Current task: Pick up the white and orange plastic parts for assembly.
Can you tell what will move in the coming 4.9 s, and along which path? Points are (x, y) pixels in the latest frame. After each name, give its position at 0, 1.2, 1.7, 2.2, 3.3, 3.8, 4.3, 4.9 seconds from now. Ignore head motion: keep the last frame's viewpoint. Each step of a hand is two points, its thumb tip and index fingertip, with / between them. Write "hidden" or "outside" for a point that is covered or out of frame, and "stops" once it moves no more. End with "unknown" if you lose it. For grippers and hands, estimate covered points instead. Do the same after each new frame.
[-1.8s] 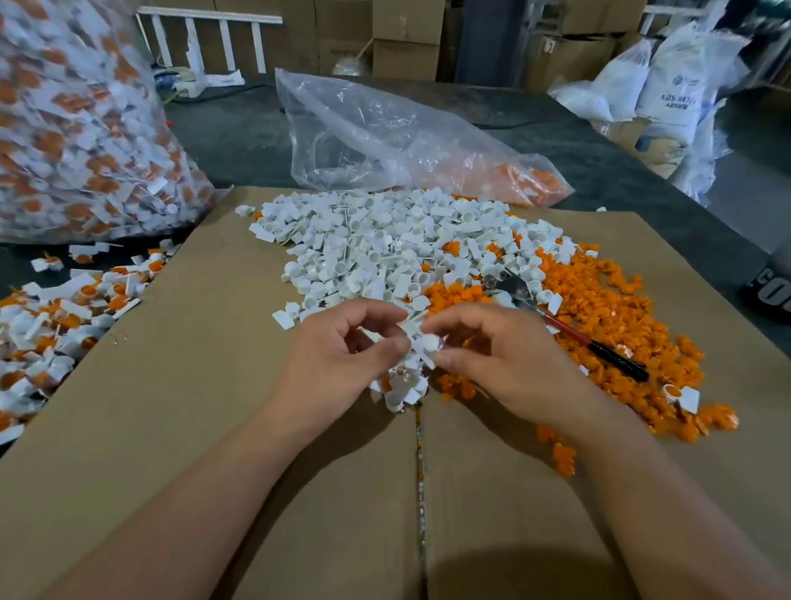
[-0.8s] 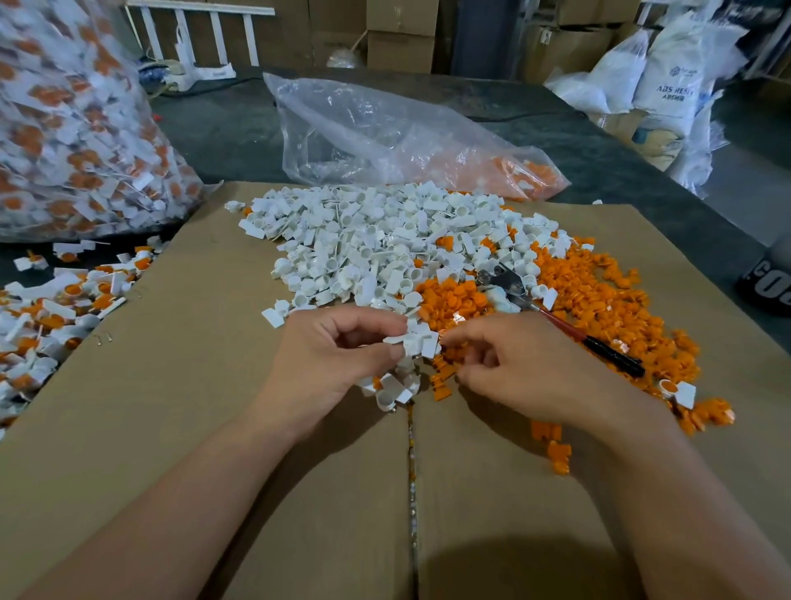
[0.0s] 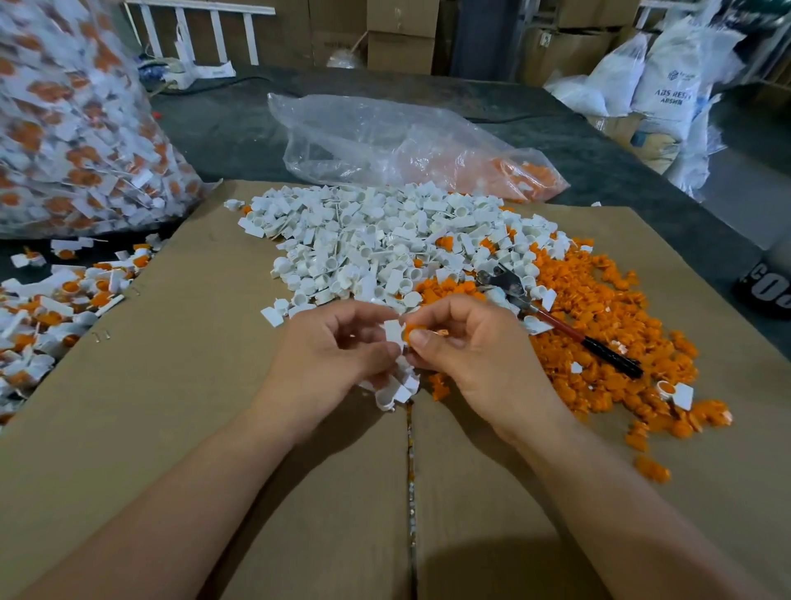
white plastic part: (393, 333) (400, 343) (394, 326) (378, 317) (379, 327) stops
orange plastic part: (409, 334) (413, 341) (404, 327) (393, 326) (395, 338) stops
left hand: (395, 348)/(404, 315) (405, 344)/(421, 337) (402, 336)/(403, 315) (394, 335)/(395, 324) (400, 345)/(397, 340) (398, 349)/(384, 342) stops
right hand: (404, 334)/(401, 328) (411, 343)/(419, 359) (401, 324)/(403, 338) (375, 343)/(384, 295) (392, 364)/(397, 305) (391, 361)/(381, 320) (384, 357)/(377, 317) (436, 323)/(429, 267)

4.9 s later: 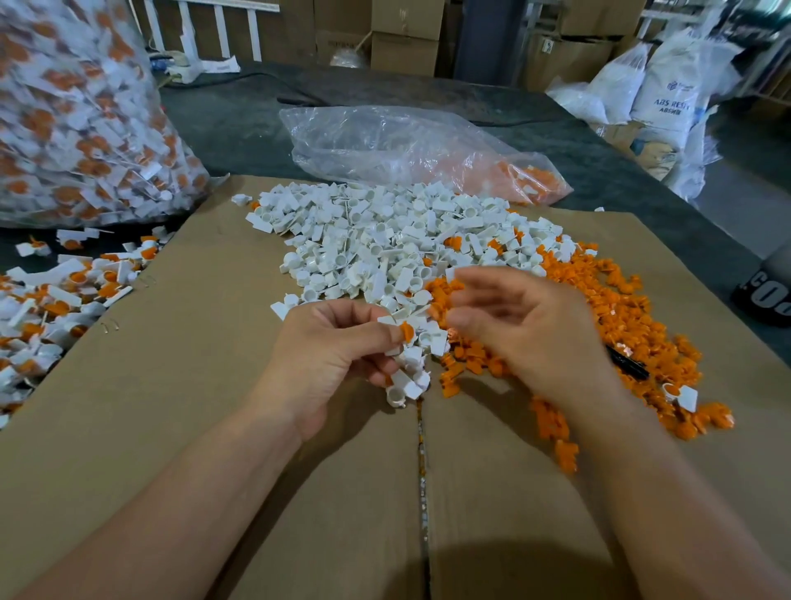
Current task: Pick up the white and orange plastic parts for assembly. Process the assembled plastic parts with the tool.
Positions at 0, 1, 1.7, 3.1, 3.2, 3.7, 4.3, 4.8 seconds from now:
red and black handled pliers: (622, 361) (536, 277) (483, 305) (487, 303) (520, 289) (563, 302) (558, 312) (581, 322)
white plastic part: (391, 324) (382, 282) (383, 268) (323, 255) (262, 250) (195, 290) stops
orange plastic part: (407, 333) (398, 284) (400, 266) (332, 247) (245, 247) (186, 298) stops
white plastic part: hidden hidden hidden hidden hidden hidden (386, 316) (367, 290)
left hand: (411, 343)/(399, 341) (403, 297)/(391, 289) (407, 273)/(393, 273) (339, 253)/(338, 255) (265, 246)/(275, 257) (257, 273)/(266, 274) (387, 310)/(396, 306) (360, 284)/(364, 284)
right hand: (454, 320)/(445, 266) (528, 308)/(532, 242) (466, 315)/(465, 283) (467, 320)/(471, 274) (488, 306)/(510, 257) (528, 325)/(569, 277) (520, 325)/(559, 287) (466, 337)/(466, 334)

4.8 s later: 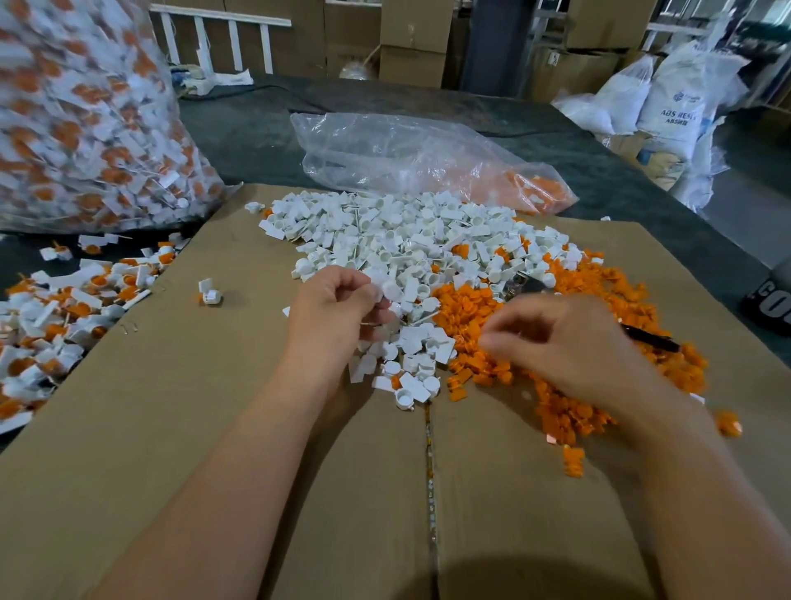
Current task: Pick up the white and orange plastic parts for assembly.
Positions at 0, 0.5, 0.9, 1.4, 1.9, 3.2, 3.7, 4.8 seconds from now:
white plastic part: (377, 294) (404, 297) (432, 323) (438, 310) (434, 308) (438, 318) (432, 310) (426, 309)
orange plastic part: hidden (456, 363) (449, 312) (452, 306) (455, 315) (452, 322) (445, 315) (443, 319)
left hand: (370, 289)/(374, 289) (394, 307)/(401, 292) (418, 323)/(440, 316) (452, 332)/(452, 294) (448, 321)/(447, 303) (451, 338)/(454, 318) (436, 333)/(457, 302) (438, 328)/(437, 314)
right hand: (474, 340)/(474, 338) (439, 364)/(429, 346) (441, 317)/(440, 303) (455, 309)/(439, 280) (449, 319)/(450, 314) (440, 331)/(436, 310) (443, 322)/(445, 279) (432, 332)/(429, 299)

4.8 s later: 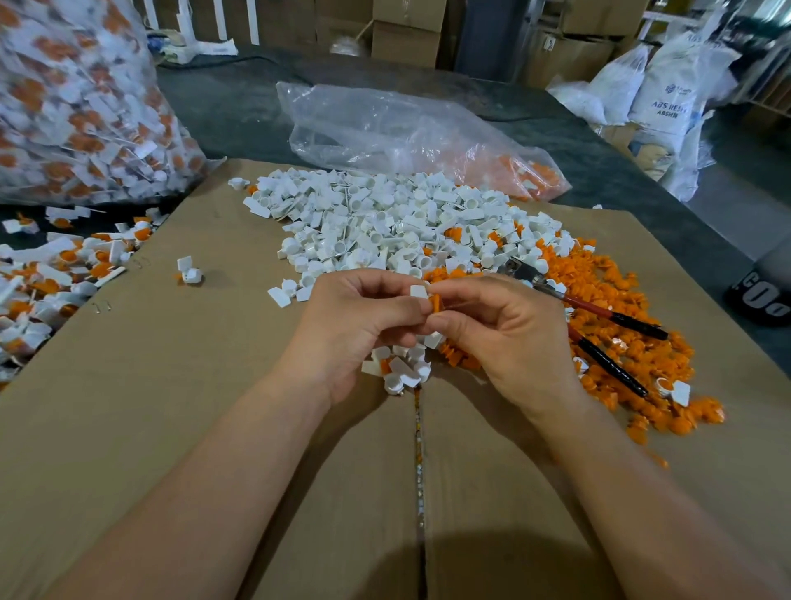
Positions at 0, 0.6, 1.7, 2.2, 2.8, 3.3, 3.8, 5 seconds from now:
white plastic part: (419, 292) (422, 293) (420, 294) (428, 300) (430, 304) (415, 292) (414, 303) (421, 300)
left hand: (430, 312)/(429, 297) (435, 315)/(434, 293) (426, 302)/(439, 289) (436, 304)/(442, 293) (436, 309)/(453, 301) (426, 311)/(426, 296) (427, 323)/(425, 306) (435, 321)/(434, 311)
right hand: (425, 315)/(423, 281) (438, 307)/(434, 277) (432, 306)/(422, 279) (435, 295)/(449, 312) (442, 295)/(459, 334) (425, 313)/(420, 272) (430, 319)/(420, 276) (424, 323)/(421, 290)

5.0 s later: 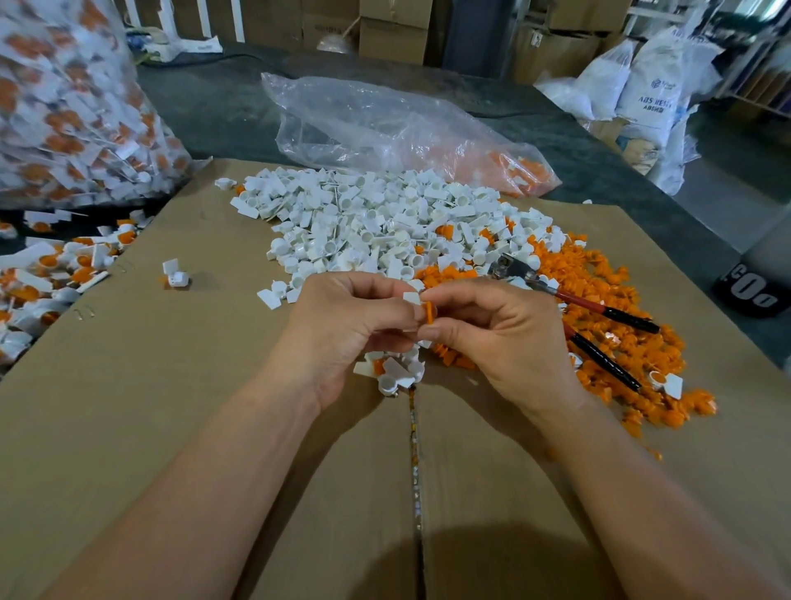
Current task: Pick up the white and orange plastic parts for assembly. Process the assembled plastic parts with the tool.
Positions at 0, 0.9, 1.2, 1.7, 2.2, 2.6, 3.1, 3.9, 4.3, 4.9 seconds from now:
red and black handled pliers: (566, 309) (566, 309) (566, 309) (566, 309) (566, 309) (558, 306) (549, 268) (479, 300) (475, 306) (460, 316)
white plastic part: (413, 299) (407, 297) (406, 298) (409, 303) (403, 300) (395, 289) (378, 278) (372, 257) (372, 259) (362, 267)
orange plastic part: (429, 312) (422, 307) (422, 309) (425, 314) (419, 308) (412, 295) (395, 278) (389, 254) (387, 259) (375, 264)
left hand: (427, 321)/(427, 310) (422, 317)/(412, 305) (423, 322)/(410, 306) (417, 326)/(415, 313) (416, 322)/(412, 312) (411, 310)/(403, 299) (402, 289)/(392, 282) (391, 262)/(385, 259) (391, 261)/(385, 262) (383, 280)/(375, 272)
right hand: (416, 323)/(413, 289) (413, 335)/(413, 292) (412, 332)/(410, 288) (420, 331)/(422, 279) (470, 290)/(470, 241) (523, 338)/(559, 277) (541, 294)/(541, 247) (471, 325)/(453, 261) (475, 330)/(448, 291) (450, 331)/(441, 312)

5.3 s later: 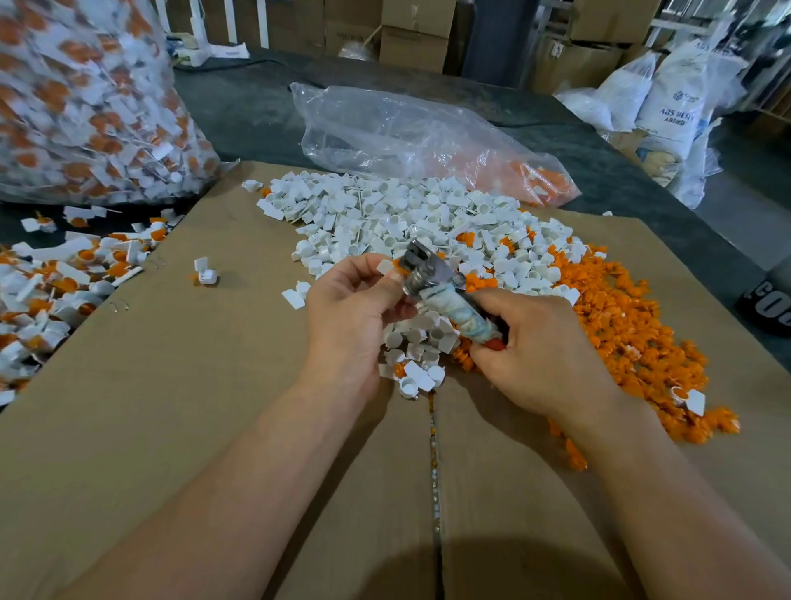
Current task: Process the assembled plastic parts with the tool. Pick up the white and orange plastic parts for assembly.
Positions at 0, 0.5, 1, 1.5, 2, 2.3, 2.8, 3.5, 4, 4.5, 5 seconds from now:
red and black handled pliers: (480, 322) (562, 281) (573, 302) (562, 300) (557, 288) stops
white plastic part: (386, 267) (257, 251) (215, 287) stops
orange plastic part: (400, 267) (242, 249) (210, 298) stops
white plastic part: hidden hidden hidden (379, 346) (381, 326) (383, 352) (417, 300) (444, 308) (446, 308) (448, 326) (436, 303)
orange plastic part: hidden hidden hidden hidden hidden (506, 354) (519, 322) (474, 296) (458, 306) (459, 323) (452, 315)
left hand: (406, 279)/(399, 274) (259, 248)/(272, 255) (366, 284)/(362, 274) (383, 360)/(383, 340) (384, 335)/(386, 319) (388, 372)/(393, 347) (416, 301)/(438, 287) (451, 342)/(461, 305) (464, 342)/(459, 304) (461, 356)/(467, 312) (442, 316)/(463, 295)
right hand: (468, 336)/(462, 319) (518, 304)/(556, 254) (530, 317)/(571, 280) (526, 311)/(562, 279) (495, 352)/(492, 333) (493, 360)/(486, 332) (509, 328)/(523, 320) (467, 299)/(469, 286) (454, 309)/(452, 308) (452, 324)/(457, 333) (439, 322)/(448, 304)

